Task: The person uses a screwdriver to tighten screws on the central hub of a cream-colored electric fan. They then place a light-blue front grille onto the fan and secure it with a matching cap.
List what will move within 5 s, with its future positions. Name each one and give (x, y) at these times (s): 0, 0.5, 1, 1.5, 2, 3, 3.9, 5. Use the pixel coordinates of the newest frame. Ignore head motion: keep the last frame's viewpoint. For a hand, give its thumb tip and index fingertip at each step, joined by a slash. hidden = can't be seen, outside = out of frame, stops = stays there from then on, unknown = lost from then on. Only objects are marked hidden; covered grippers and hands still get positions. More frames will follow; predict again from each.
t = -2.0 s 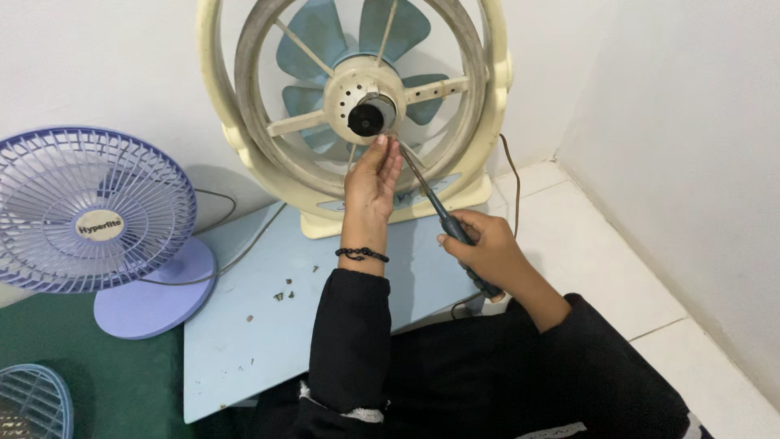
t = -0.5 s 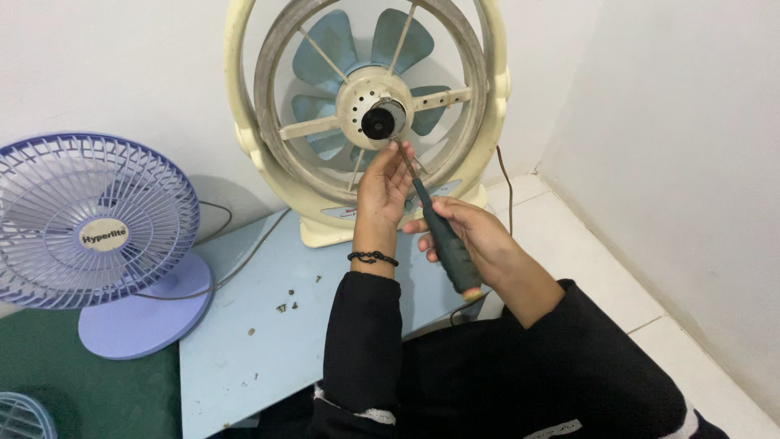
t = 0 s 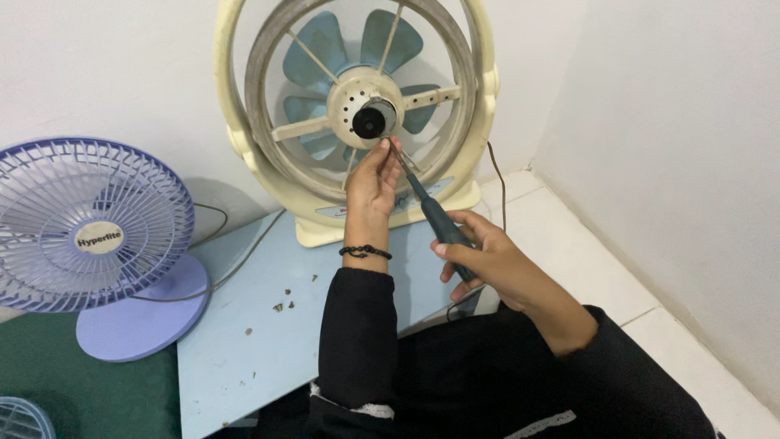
right hand: (438, 249)/(439, 222) (449, 259)/(455, 216) (450, 246)/(459, 212) (451, 248)/(460, 215) (450, 247)/(457, 215) (440, 248)/(448, 210) (434, 254)/(449, 215) (438, 247)/(458, 203)

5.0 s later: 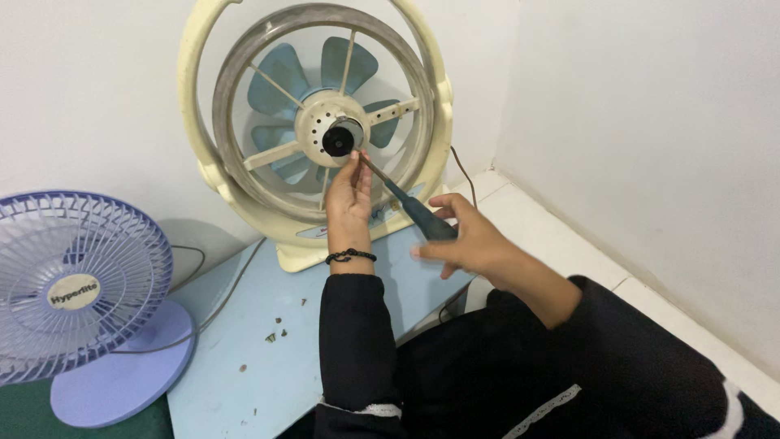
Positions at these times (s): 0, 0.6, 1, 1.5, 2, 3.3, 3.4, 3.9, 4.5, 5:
screwdriver with dark green handle: (419, 215) (412, 197) (419, 199) (420, 200) (421, 200) (415, 196) (408, 197) (411, 208) (410, 205) (411, 200)
right hand: (417, 251)/(431, 207) (419, 219)/(428, 196) (433, 225)/(442, 201) (433, 223)/(442, 201) (434, 224)/(442, 201) (425, 230)/(429, 204) (426, 230)/(418, 204) (411, 239)/(420, 215) (416, 224)/(430, 214) (414, 200)/(417, 210)

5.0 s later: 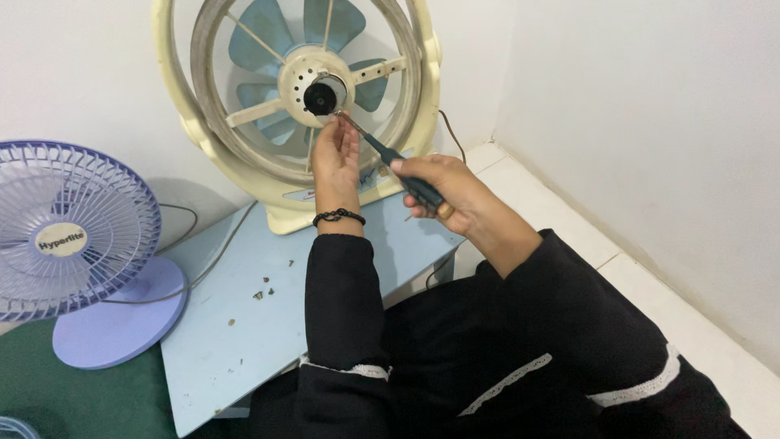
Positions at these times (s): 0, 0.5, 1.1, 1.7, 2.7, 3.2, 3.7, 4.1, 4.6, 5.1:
screwdriver with dark green handle: (395, 162) (380, 143) (385, 138) (366, 134) (394, 148) (422, 142) (424, 128) (421, 121) (426, 144) (411, 121)
left hand: (333, 118)/(337, 117) (337, 112)/(340, 114) (336, 114)/(342, 114) (338, 115)/(344, 114) (221, 100)/(191, 97) (231, 112)/(179, 112) stops
right hand: (396, 161)/(401, 173) (405, 178)/(403, 161) (390, 147)/(407, 152) (393, 165)/(390, 153) (424, 171)/(423, 160) (433, 138)/(431, 149) (452, 141)/(447, 130) (435, 136)/(452, 135) (434, 170)/(446, 141) (429, 135)/(421, 107)

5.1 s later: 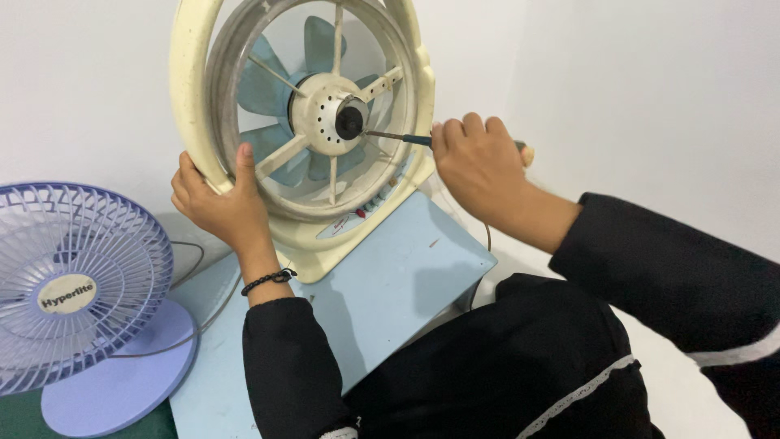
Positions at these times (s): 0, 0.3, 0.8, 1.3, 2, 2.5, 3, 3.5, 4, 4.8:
screwdriver with dark green handle: (436, 143) (449, 163) (444, 142) (442, 181) (441, 137) (440, 176) (440, 143) (441, 167) (437, 174) (447, 174)
right hand: (455, 156)/(446, 129) (447, 145)/(447, 169) (464, 151)/(462, 140) (431, 168)/(430, 195) (460, 147)/(453, 130) (436, 207)/(449, 174) (459, 154)/(455, 143) (433, 150)/(424, 172) (419, 185)/(426, 167) (428, 157)/(419, 175)

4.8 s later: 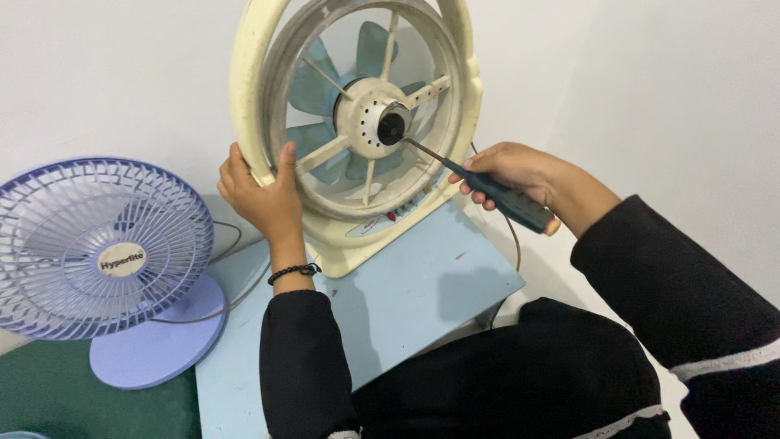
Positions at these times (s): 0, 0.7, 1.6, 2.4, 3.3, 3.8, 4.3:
screwdriver with dark green handle: (483, 184) (481, 173) (478, 176) (468, 196) (462, 276) (466, 265) (467, 263)
left hand: (294, 148)/(239, 145) (294, 148)/(241, 143) (287, 148)/(242, 142) (276, 149)/(242, 143) (326, 296)/(318, 286) (340, 292)/(338, 287) (336, 290)/(334, 285)
right hand: (466, 165)/(454, 181) (474, 184)/(472, 178) (473, 185)/(473, 179) (461, 201)/(469, 205) (442, 253)/(433, 264) (451, 240)/(437, 250) (455, 239)/(442, 247)

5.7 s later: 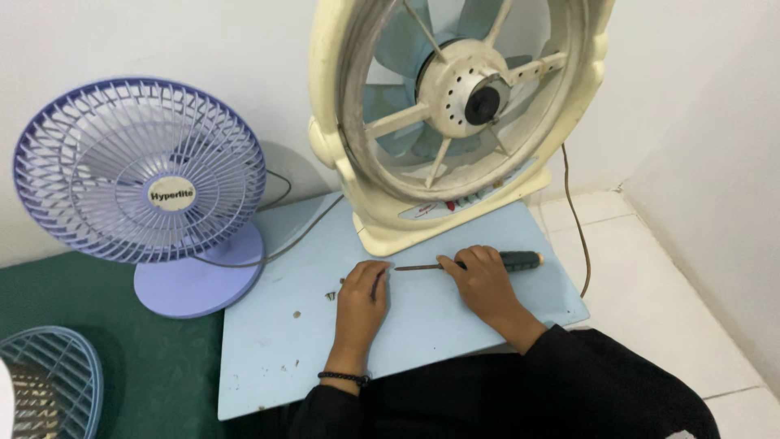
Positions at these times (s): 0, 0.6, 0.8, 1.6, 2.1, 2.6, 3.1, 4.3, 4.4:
screwdriver with dark green handle: (472, 262) (467, 261) (466, 263) (467, 265) (468, 265) (468, 264) (478, 282) (613, 157) (608, 155)
small metal screw: hidden (388, 270) (390, 271) (390, 270) (392, 268) (393, 269) (408, 261) (507, 91) (503, 87)
left hand: (385, 276)/(387, 264) (387, 276)/(389, 265) (387, 277)/(388, 267) (390, 274)/(389, 265) (390, 270)/(390, 261) (390, 273)/(391, 266) (406, 262)/(398, 240) (503, 98)/(509, 91) (501, 96)/(507, 91)
right hand: (450, 271)/(441, 258) (445, 274)/(438, 260) (445, 273)/(439, 259) (441, 273)/(435, 260) (443, 274)/(437, 260) (447, 272)/(437, 260) (455, 285)/(446, 276) (573, 141)/(577, 139) (570, 138)/(575, 134)

